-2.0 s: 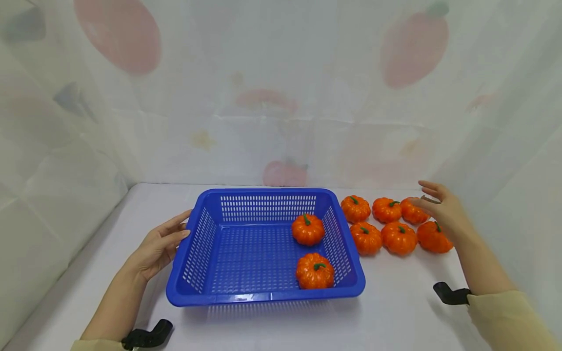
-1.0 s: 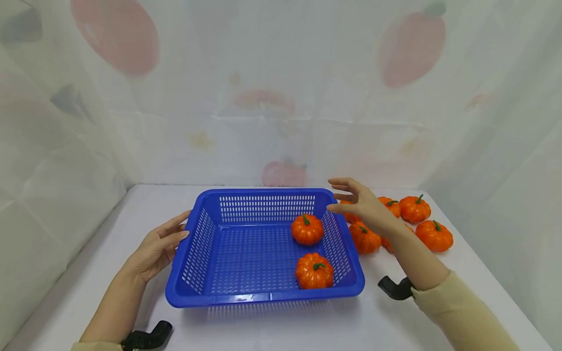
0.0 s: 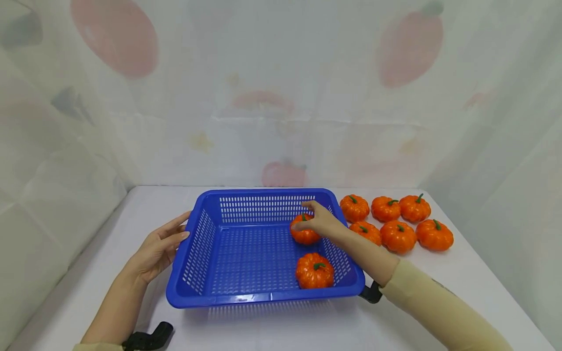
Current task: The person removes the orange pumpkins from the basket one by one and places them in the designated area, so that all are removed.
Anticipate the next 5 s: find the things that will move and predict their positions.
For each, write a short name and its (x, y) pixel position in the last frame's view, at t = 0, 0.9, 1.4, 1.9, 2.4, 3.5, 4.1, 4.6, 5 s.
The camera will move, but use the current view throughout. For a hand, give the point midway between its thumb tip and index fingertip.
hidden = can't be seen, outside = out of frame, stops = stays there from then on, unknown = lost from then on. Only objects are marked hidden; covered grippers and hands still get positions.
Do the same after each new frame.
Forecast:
orange toy pumpkin: (306, 230) (301, 230) (297, 226) (296, 222) (295, 218) (322, 208) (346, 210) (363, 220) (372, 233)
right hand: (292, 216) (296, 227) (293, 224) (289, 221) (287, 218) (319, 207) (344, 206) (362, 206) (371, 220)

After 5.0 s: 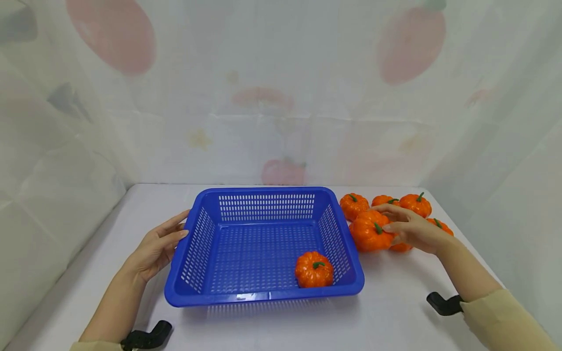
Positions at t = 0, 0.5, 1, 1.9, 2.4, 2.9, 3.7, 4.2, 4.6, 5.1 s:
orange toy pumpkin: (372, 232) (379, 254) (380, 271) stops
right hand: (371, 219) (376, 242) (375, 257) (375, 258) (377, 255) (381, 250) (363, 234) (333, 236) (309, 249) (295, 265)

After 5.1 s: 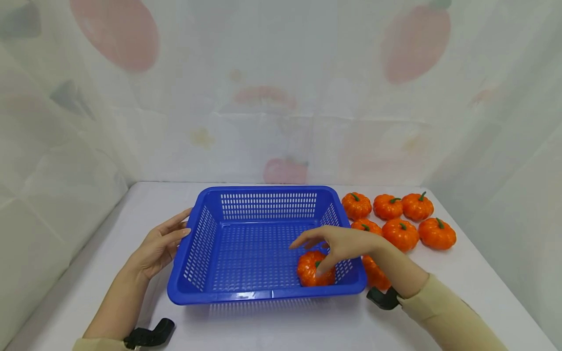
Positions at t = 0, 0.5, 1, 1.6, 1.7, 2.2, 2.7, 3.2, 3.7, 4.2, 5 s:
orange toy pumpkin: (316, 269) (316, 269) (311, 268) (307, 265) (306, 263) (302, 255) (315, 235) (362, 227) (396, 231) (416, 244) (425, 265)
right hand: (297, 264) (299, 274) (299, 274) (293, 264) (293, 263) (291, 255) (306, 231) (357, 224) (393, 229) (413, 238) (424, 260)

